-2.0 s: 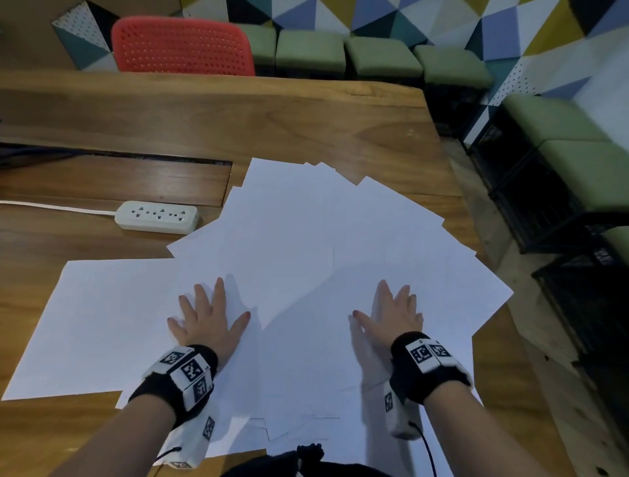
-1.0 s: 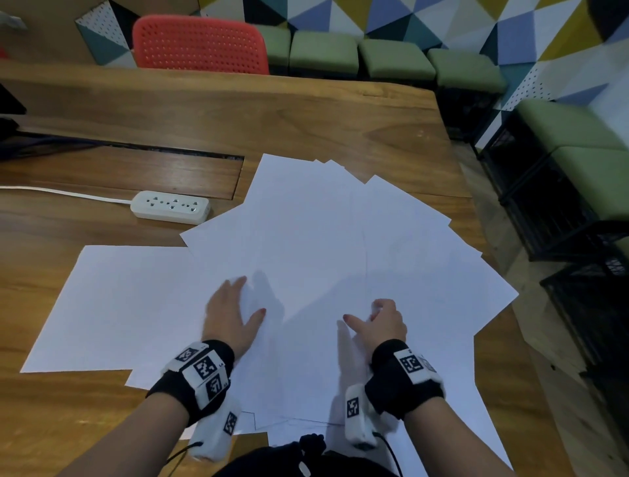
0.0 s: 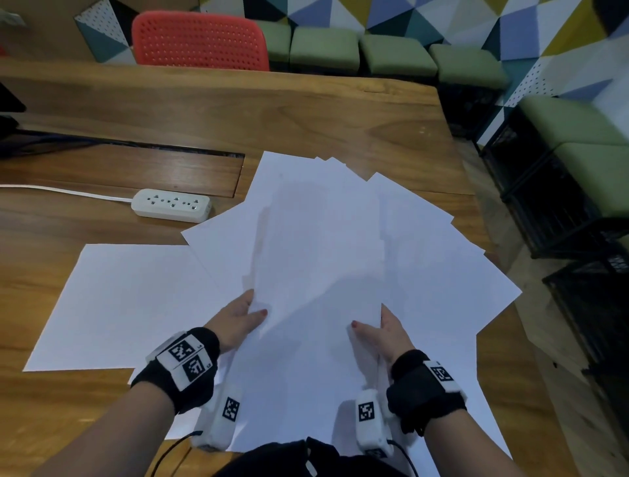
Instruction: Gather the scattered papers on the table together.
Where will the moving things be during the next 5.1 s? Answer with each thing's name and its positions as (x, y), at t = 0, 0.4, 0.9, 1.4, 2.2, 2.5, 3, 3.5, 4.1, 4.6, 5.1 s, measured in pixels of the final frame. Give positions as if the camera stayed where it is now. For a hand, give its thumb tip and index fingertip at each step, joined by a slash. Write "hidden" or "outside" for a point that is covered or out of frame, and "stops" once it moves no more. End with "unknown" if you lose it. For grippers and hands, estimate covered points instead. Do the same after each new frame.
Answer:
pile of white paper sheets: (316, 305) (315, 308) (326, 304) (326, 305) (332, 302) (332, 303) (328, 310) (330, 304) (329, 306) (332, 305) (334, 304)
white paper sheet: (123, 305) (123, 305) (154, 283) (166, 291) (171, 290) (174, 315) (182, 336) (203, 341) hidden hidden hidden
left hand: (271, 308)/(263, 291) (209, 311)/(180, 291) (231, 331)/(207, 302) (238, 341)/(205, 311) (144, 311)/(105, 312) (156, 344)/(145, 345) (146, 319)/(83, 299) (208, 294)/(175, 270) (234, 298)/(195, 287) (254, 287)/(210, 278) (242, 293)/(215, 287)
right hand: (353, 323)/(354, 306) (357, 331)/(356, 317) (362, 332)/(361, 321) stops

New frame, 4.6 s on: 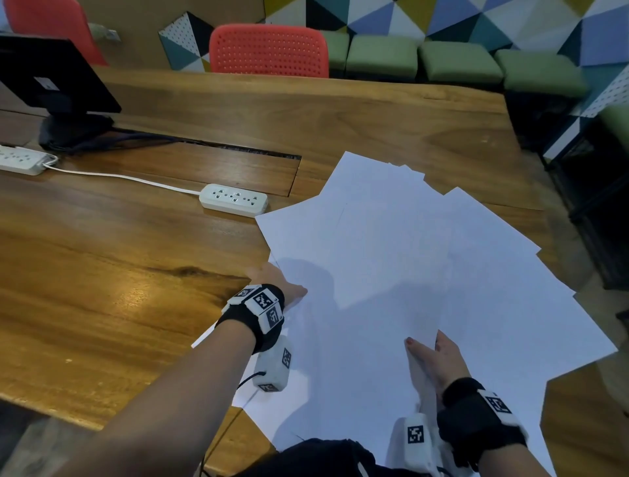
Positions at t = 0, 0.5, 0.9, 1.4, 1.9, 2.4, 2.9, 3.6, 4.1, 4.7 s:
pile of white paper sheets: (378, 310) (381, 309) (374, 312) (376, 309) (381, 313) (385, 312) (396, 308) (404, 307) (407, 307) (378, 312)
left hand: (304, 283)/(263, 270) (293, 287)/(267, 279) (271, 292)/(267, 288) (244, 214)/(249, 194) (320, 282)/(310, 273) (324, 278)/(280, 262) (294, 277)/(262, 260) (326, 263)/(300, 266) (324, 272)/(322, 274) (276, 287)/(269, 276)
right hand: (407, 341)/(408, 329) (406, 341)/(408, 330) (406, 341)/(408, 330) (407, 340)/(410, 331) (422, 319)/(412, 335) (387, 348)/(390, 336) (432, 346)/(435, 336) (435, 349)/(441, 335) (433, 346)/(444, 337) (421, 347)/(423, 336)

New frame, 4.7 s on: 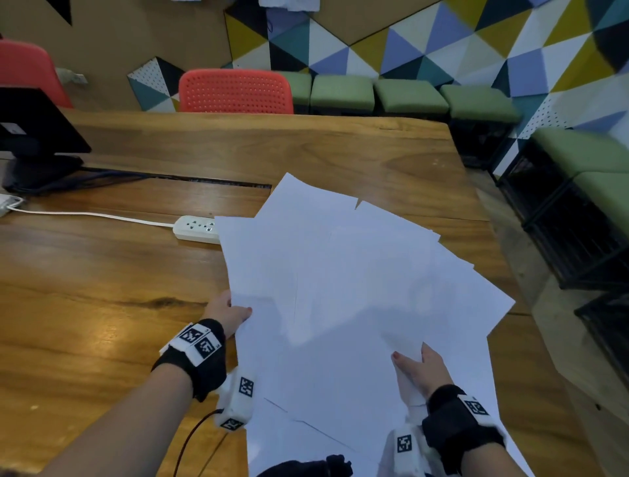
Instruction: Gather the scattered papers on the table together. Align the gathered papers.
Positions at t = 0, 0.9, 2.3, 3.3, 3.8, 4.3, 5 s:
pile of white paper sheets: (352, 325) (333, 319) (342, 322) (343, 331) (342, 328) (343, 321) (341, 337)
left hand: (253, 310)/(246, 299) (224, 287)/(225, 291) (190, 248)/(198, 252) (268, 322)/(270, 307) (293, 326)/(283, 311) (300, 335)/(302, 309) (275, 313)/(271, 302)
right hand: (394, 354)/(396, 343) (387, 353)/(391, 343) (385, 356)/(385, 344) (393, 350)/(396, 349) (370, 344)/(384, 343) (383, 337)/(383, 323) (424, 335)/(426, 332)

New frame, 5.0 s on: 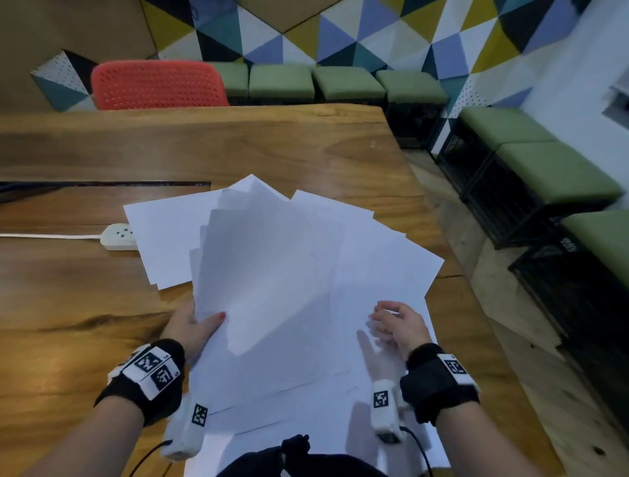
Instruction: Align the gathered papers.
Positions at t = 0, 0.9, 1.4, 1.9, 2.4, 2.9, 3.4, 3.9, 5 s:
pile of white paper sheets: (295, 325) (294, 322) (294, 319) (300, 317) (309, 308) (320, 287) (290, 311) stops
left hand: (224, 312)/(220, 302) (222, 318)/(220, 311) (222, 320)/(219, 314) (224, 320)/(221, 314) (211, 318)/(208, 314) (185, 328)/(180, 323) (199, 322)/(205, 321) (212, 312)/(221, 314) (202, 272)/(221, 290)
right hand: (372, 309)/(375, 306) (356, 345)/(364, 338) (355, 335)/(357, 333) (369, 326)/(374, 319) (421, 285)/(418, 286) (437, 222)/(432, 211) (378, 294)/(371, 290) (363, 293)/(376, 308) (356, 309)/(356, 302)

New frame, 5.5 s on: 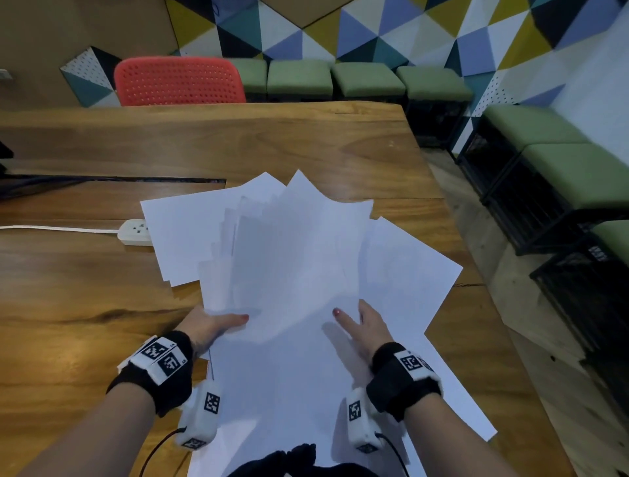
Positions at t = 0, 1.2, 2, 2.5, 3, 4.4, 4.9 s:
pile of white paper sheets: (295, 320) (294, 322) (291, 321) (294, 321) (300, 321) (292, 317) (310, 319)
left hand: (252, 318)/(249, 301) (224, 334)/(222, 322) (237, 327)/(236, 322) (240, 326)/(235, 321) (235, 328)/(232, 318) stops
right hand: (326, 307)/(347, 305) (375, 331)/(438, 314) (361, 328)/(383, 306) (405, 360)/(416, 351) (428, 333)/(428, 337) (359, 321)/(359, 316) (410, 316)/(403, 309)

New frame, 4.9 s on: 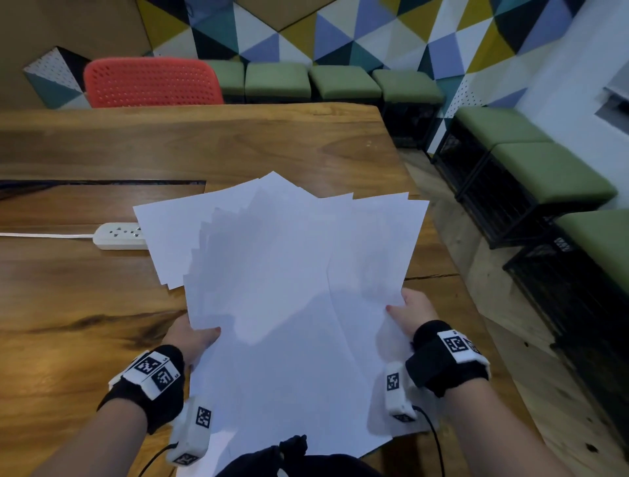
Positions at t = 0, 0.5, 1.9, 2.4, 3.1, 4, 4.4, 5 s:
pile of white paper sheets: (295, 315) (314, 302) (313, 288) (281, 317) (288, 315) (283, 283) (286, 283) (289, 281)
left hand: (220, 331)/(217, 318) (219, 333)/(216, 319) (208, 334)/(203, 322) (221, 338)/(223, 327) (218, 319)/(215, 314) (217, 315)/(235, 300) (228, 319)/(243, 312) (240, 309)/(241, 278)
right hand: (391, 306)/(384, 300) (459, 266)/(451, 262) (400, 297)/(400, 305) (364, 326)/(358, 321) (366, 308)/(372, 308) (339, 292)/(330, 274) (326, 286)/(331, 271) (330, 266)/(336, 243)

